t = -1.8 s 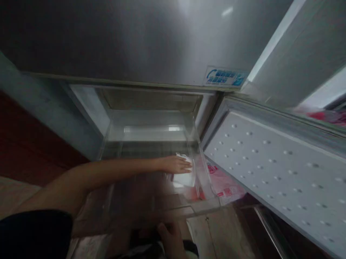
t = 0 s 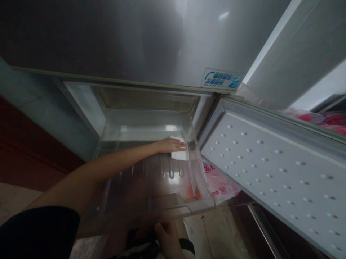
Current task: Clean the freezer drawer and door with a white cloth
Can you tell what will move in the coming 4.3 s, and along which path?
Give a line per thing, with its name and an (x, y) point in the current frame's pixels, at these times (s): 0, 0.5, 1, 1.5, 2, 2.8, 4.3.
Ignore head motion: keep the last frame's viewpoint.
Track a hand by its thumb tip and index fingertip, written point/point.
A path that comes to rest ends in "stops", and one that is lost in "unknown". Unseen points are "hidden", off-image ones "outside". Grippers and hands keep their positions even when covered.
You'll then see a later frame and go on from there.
white folded cloth: (178, 148) (178, 141) (182, 182) (180, 157) (176, 133) (182, 173) (182, 177)
left hand: (178, 149)/(184, 151) (177, 143)/(183, 143) (183, 182)/(189, 187) (179, 157)/(185, 161) (174, 135)/(180, 134) (180, 174)/(186, 176) (181, 179)/(187, 180)
right hand: (153, 221)/(147, 230) (150, 222)/(145, 220) stops

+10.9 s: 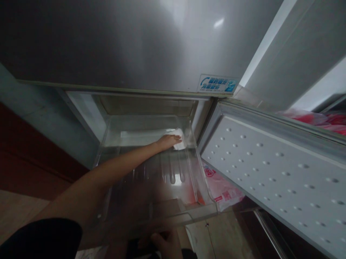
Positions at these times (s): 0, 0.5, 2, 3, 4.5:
white folded cloth: (177, 140) (183, 187) (182, 185) hidden (173, 181)
left hand: (181, 148)/(185, 147) (183, 188)/(186, 192) (182, 189)/(187, 191) unknown
right hand: (149, 235)/(147, 232) (145, 236)/(144, 234) (145, 239)/(143, 236) stops

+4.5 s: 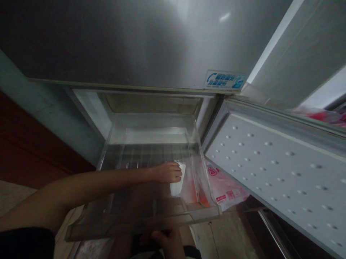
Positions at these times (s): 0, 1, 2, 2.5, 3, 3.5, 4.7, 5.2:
white folded cloth: (177, 178) (177, 146) (176, 153) (176, 145) (175, 184) (177, 145) (174, 183) (176, 140)
left hand: (179, 177)/(176, 178) (176, 148)/(178, 148) (174, 151)/(180, 154) (171, 146)/(180, 147) (174, 182)/(179, 176) (174, 144)/(181, 146) (173, 185)/(179, 190) (174, 140)/(180, 141)

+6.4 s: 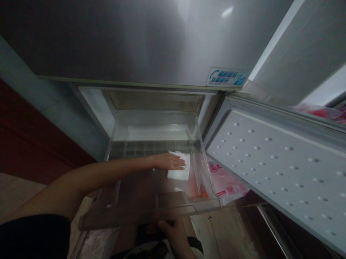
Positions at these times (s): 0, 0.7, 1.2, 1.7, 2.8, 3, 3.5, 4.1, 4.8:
white folded cloth: (179, 165) (177, 143) (177, 176) (178, 140) (177, 176) (177, 159) (178, 134) (175, 177) (177, 132)
left hand: (177, 167)/(184, 171) (174, 144)/(183, 145) (175, 183)/(181, 181) (175, 141)/(183, 143) (177, 175)/(182, 171) (176, 163)/(181, 164) (174, 135)/(180, 135) (175, 175)/(180, 171) (176, 136)/(182, 136)

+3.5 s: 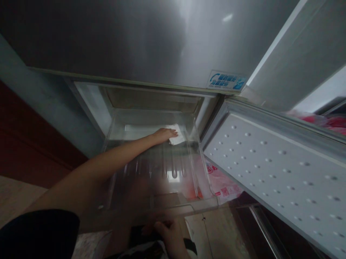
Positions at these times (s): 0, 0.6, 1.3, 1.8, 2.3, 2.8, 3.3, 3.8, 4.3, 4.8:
white folded cloth: (176, 135) (172, 179) (175, 133) (176, 151) (174, 175) (176, 135) (178, 152) (175, 178) (176, 143) (176, 143)
left hand: (172, 136)/(178, 136) (172, 176)/(177, 172) (173, 137)/(179, 137) (173, 152)/(180, 156) (174, 171)/(179, 167) (173, 137)/(180, 139) (174, 154)/(182, 156) (174, 180)/(179, 184) (174, 144)/(180, 145) (173, 149)/(182, 151)

